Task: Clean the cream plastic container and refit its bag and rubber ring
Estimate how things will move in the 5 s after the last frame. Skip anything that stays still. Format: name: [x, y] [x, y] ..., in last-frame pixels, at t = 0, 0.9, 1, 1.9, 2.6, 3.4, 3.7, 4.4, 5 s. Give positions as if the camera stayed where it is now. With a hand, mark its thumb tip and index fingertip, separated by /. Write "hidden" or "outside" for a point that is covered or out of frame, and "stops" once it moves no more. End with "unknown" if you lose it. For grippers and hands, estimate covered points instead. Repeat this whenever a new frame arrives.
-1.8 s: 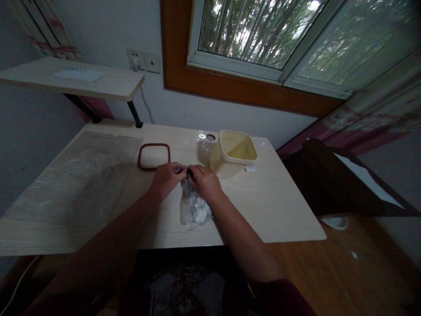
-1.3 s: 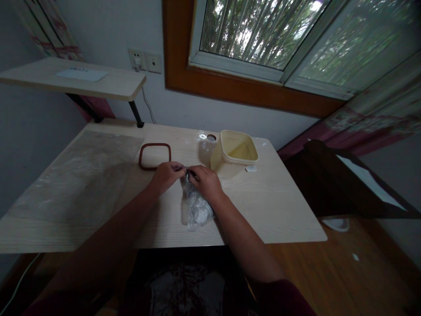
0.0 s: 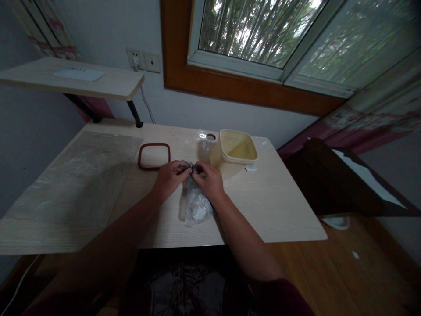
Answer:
right hand: [194, 170]/[193, 167] [194, 176]/[192, 172] [195, 175]/[193, 171] [190, 176]/[187, 173] [191, 173]/[189, 169] [189, 174]/[187, 170] [190, 175]/[189, 170] [189, 174]/[186, 170] [192, 175]/[190, 174]

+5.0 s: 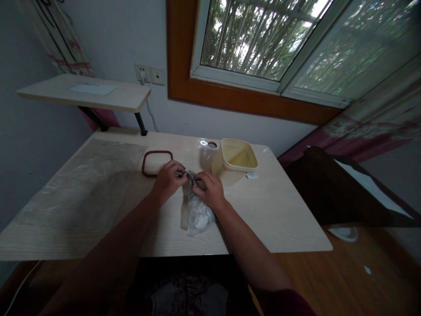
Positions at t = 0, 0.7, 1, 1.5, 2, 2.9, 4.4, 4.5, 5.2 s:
left hand: [185, 174]/[185, 175] [185, 174]/[186, 174] [180, 166]/[180, 168] [182, 165]/[182, 161] [181, 167]/[180, 157] [166, 163]/[164, 152] [184, 170]/[175, 174] [183, 169]/[175, 174] [162, 155]/[163, 157]
right hand: [194, 183]/[193, 181] [194, 182]/[193, 180] [200, 180]/[201, 178] [188, 186]/[200, 166] [188, 187]/[196, 167] [196, 179]/[193, 177] [194, 179]/[195, 187] [195, 178]/[196, 187] [210, 176]/[209, 187]

